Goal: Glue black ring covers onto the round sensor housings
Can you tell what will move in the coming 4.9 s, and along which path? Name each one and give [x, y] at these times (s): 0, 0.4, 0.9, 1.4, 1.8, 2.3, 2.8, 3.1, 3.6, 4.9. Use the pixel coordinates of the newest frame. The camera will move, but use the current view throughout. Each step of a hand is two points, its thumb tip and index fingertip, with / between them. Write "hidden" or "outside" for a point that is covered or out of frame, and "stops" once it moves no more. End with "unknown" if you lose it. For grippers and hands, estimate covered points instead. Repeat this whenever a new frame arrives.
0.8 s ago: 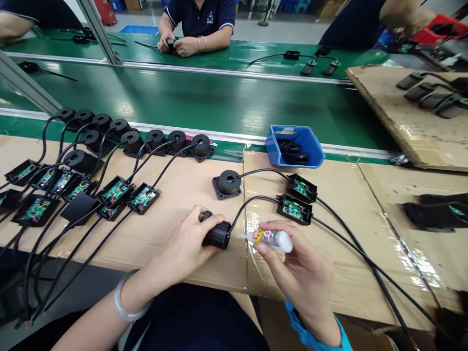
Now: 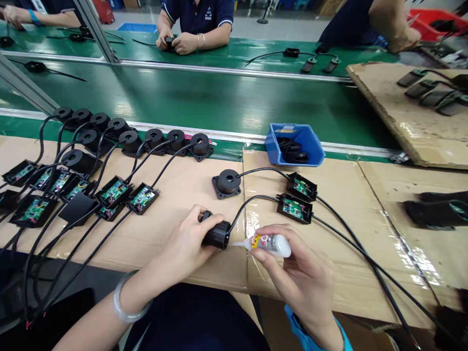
white glue bottle: [268, 244] [313, 250] [284, 265] [270, 258] [270, 260] [271, 260] [274, 262] [269, 260] [371, 264] [228, 137]
round black sensor housing with cabled box: [216, 233] [214, 231] [232, 242] [231, 243] [231, 244] [231, 244] [230, 245] [232, 245] [223, 239] [204, 219]
left hand: [210, 242]/[226, 220] [219, 246]/[223, 219] [250, 271]/[236, 234] [255, 272]/[237, 238] [252, 274]/[236, 238] [253, 275]/[236, 239] [183, 250]/[198, 253] [136, 262]/[143, 279] [240, 261]/[227, 227] [190, 228]/[185, 199]
right hand: [253, 243]/[258, 236] [296, 248]/[297, 237] [261, 260]/[271, 248] [248, 252]/[256, 245] [249, 255]/[254, 247] [252, 255]/[256, 248] [255, 258]/[257, 251] [248, 252]/[253, 244] [339, 255]/[354, 240] [279, 137]/[283, 136]

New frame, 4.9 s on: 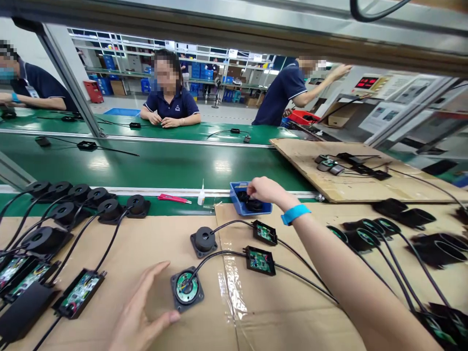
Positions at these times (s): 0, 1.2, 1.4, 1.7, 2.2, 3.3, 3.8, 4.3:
black ring cover: hidden [182, 286] [184, 285] [187, 282] stops
left hand: [172, 304]/[166, 266] [185, 296]/[187, 288] [189, 299]/[193, 292] [191, 299]/[197, 295] [191, 298]/[198, 297] [185, 297]/[198, 291] [199, 274]/[200, 276] [199, 269]/[199, 281]
right hand: [240, 195]/[243, 193] [198, 290]/[201, 279] [200, 289]/[202, 281] [204, 285]/[203, 281] [208, 281]/[204, 281] [207, 300]/[195, 304] [201, 302]/[189, 298] unknown

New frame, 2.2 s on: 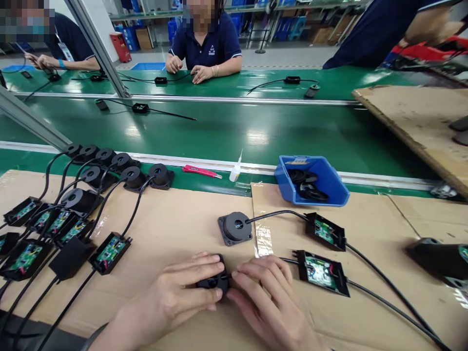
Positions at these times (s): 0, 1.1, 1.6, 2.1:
left hand: [215, 298]/[223, 296] [207, 290]/[224, 289] [225, 268]/[226, 268] [226, 262]/[225, 272]
right hand: [237, 281]/[232, 279] [236, 310]/[219, 299] [228, 310]/[211, 290] unknown

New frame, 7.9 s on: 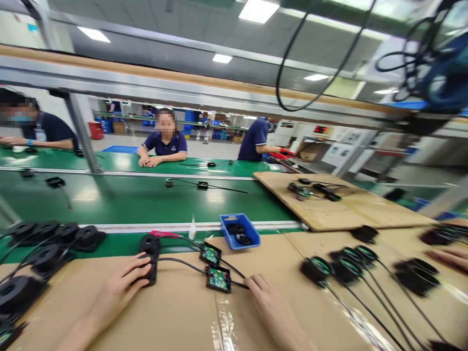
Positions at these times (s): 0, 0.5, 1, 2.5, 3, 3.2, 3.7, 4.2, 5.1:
white glue bottle: [192, 231] [192, 231] [192, 231] [192, 231] [192, 231] [196, 231] [226, 282] [216, 338] [251, 333]
round black sensor housing with cabled box: [316, 270] [316, 270] [305, 275] [176, 310] [159, 314] [159, 313] [157, 303] [167, 310] [176, 320]
right hand: [255, 288]/[244, 287] [269, 277]/[268, 279] [310, 284]/[312, 276] [304, 333]/[299, 304] [209, 254]/[205, 239] [188, 228]/[190, 224] [222, 265]/[218, 261] [217, 330]/[210, 330] [250, 331]/[243, 316]

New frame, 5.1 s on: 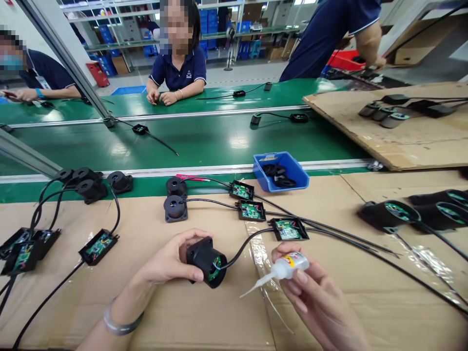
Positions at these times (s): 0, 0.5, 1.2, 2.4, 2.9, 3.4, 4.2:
white glue bottle: [289, 266] [290, 277] [270, 285] [264, 283] [296, 284] [275, 281] [244, 261]
left hand: [206, 281]/[212, 239] [207, 280]/[209, 234] [207, 282]/[210, 236] [207, 285]/[210, 236] [210, 281]/[212, 231] [219, 283]/[223, 258] [222, 288]/[226, 256]
right hand: [292, 268]/[280, 252] [278, 272]/[274, 268] [249, 293]/[254, 278] [246, 281]/[251, 274] [271, 284]/[276, 274] [253, 279]/[258, 267] [228, 258]/[234, 256]

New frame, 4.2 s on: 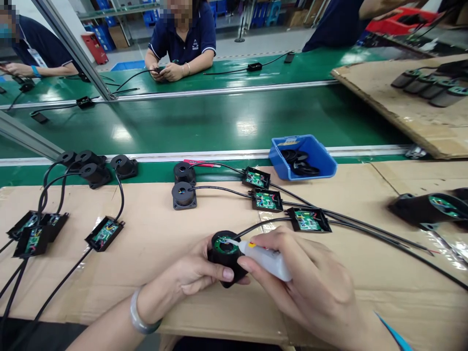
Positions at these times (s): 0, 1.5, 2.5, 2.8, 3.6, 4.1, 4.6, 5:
white glue bottle: [268, 259] [261, 252] [314, 198] [263, 158] [235, 157] stops
round black sensor housing with cabled box: [227, 255] [228, 256] [222, 250] [220, 248] [219, 245] [220, 257] [221, 253] [222, 249]
black ring cover: hidden hidden hidden hidden hidden [281, 156] [209, 240] [218, 246]
left hand: [238, 282]/[240, 248] [236, 278]/[239, 249] [239, 274]/[228, 236] [233, 264]/[219, 237] [223, 259]/[224, 230] [205, 218]/[213, 207] [215, 250]/[210, 217] [222, 258]/[227, 248]
right hand: [250, 255]/[255, 253] [243, 246]/[254, 252] [315, 201]/[304, 192] [249, 157]/[250, 154] [266, 149]/[270, 144] [285, 164]/[281, 165] [234, 250]/[234, 231] [246, 241]/[239, 240]

